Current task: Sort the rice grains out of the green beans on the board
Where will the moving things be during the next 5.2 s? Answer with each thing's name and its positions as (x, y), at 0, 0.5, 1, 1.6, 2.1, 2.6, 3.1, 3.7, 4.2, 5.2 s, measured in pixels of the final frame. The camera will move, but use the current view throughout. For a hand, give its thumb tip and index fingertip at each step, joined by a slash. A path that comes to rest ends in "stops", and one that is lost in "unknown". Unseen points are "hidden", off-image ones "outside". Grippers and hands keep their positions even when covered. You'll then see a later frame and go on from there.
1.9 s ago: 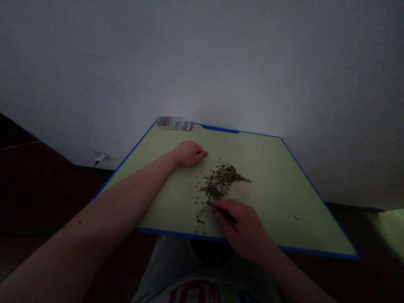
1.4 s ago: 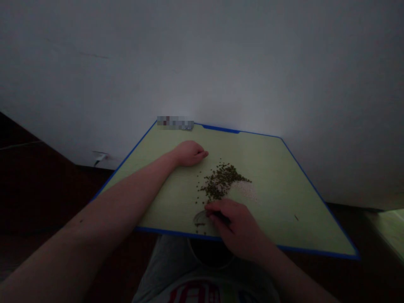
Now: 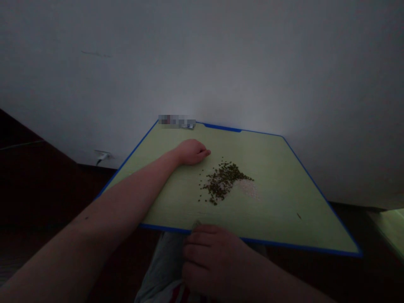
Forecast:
clear plastic protractor: (197, 226) (224, 227) (245, 209) (237, 225) (229, 223) (229, 223) (212, 227) (231, 227) (190, 225) (226, 215)
right hand: (187, 273)/(194, 278) (225, 262)/(224, 274) (257, 209)/(247, 201) (250, 224)/(240, 213) (241, 222)/(228, 213) (242, 219)/(231, 211) (224, 219)/(209, 221) (243, 221)/(231, 217) (200, 258)/(188, 240) (232, 241)/(218, 225)

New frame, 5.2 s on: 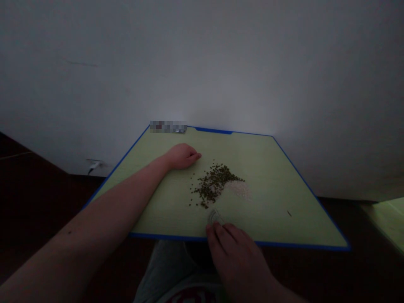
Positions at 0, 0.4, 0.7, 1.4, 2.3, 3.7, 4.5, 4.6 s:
clear plastic protractor: (213, 218) (232, 206) (235, 202) (219, 210) (228, 208) (230, 198) (232, 204) (232, 208)
right hand: (219, 244)/(206, 229) (245, 225)/(231, 216) (248, 219)/(237, 211) (230, 231)/(218, 220) (241, 225)/(230, 215) (241, 210)/(231, 204) (246, 213)/(233, 210) (248, 217)/(235, 214)

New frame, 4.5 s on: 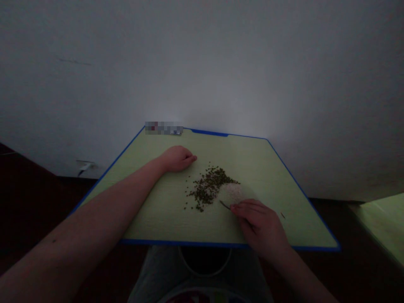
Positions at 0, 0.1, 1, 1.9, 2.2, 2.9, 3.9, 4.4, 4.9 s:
clear plastic protractor: (227, 206) (227, 210) (227, 218) (225, 210) (221, 204) (227, 208) (223, 233) (213, 205) (209, 209)
right hand: (241, 215)/(228, 212) (242, 219)/(230, 216) (244, 230)/(231, 224) (237, 225)/(225, 216) (231, 219)/(220, 212) (239, 213)/(231, 210) (234, 230)/(226, 227) (225, 209)/(218, 200) (219, 209)/(212, 203)

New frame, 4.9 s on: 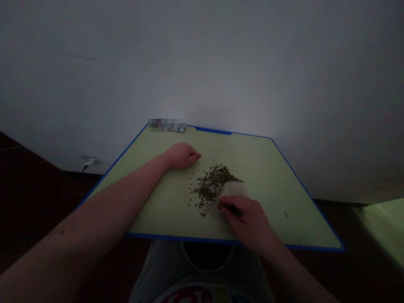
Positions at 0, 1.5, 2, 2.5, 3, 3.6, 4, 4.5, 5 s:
clear plastic protractor: (213, 207) (217, 229) (213, 229) (218, 220) (204, 210) (178, 215) (191, 202) (215, 195) (195, 215)
right hand: (224, 208)/(217, 201) (227, 220)/(218, 220) (224, 220)/(213, 220) (232, 226)/(222, 219) (216, 221)/(206, 212) (177, 246)/(170, 230) (194, 223)/(186, 209) (222, 204)/(214, 197) (207, 233)/(196, 223)

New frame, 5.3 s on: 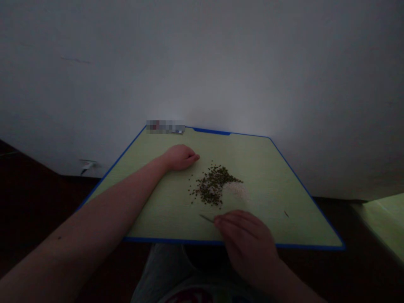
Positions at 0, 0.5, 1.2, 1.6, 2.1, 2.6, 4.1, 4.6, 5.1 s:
clear plastic protractor: (209, 219) (215, 220) (227, 226) (227, 216) (227, 215) (236, 208) (232, 209) (226, 216) (220, 224)
right hand: (224, 232)/(212, 225) (227, 216)/(218, 211) (243, 230)/(233, 226) (241, 232)/(231, 226) (241, 231)/(229, 225) (248, 226)/(236, 216) (249, 222)/(237, 216) (240, 224)/(229, 222) (232, 222)/(224, 214)

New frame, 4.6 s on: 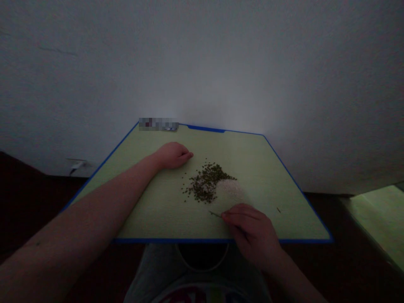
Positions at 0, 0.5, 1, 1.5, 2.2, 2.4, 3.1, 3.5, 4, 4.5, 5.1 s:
clear plastic protractor: (217, 215) (212, 223) (214, 231) (208, 220) (219, 214) (215, 216) (216, 213) (220, 205) (220, 205) (223, 199) (221, 197)
right hand: (231, 222)/(220, 220) (224, 220)/(216, 212) (225, 229)/(217, 221) (223, 235)/(211, 229) (232, 230)/(221, 222) (226, 232)/(216, 226) (230, 229)/(217, 221) (231, 221)/(221, 212) (233, 222)/(222, 214) (234, 212)/(224, 206) (232, 209)/(221, 204)

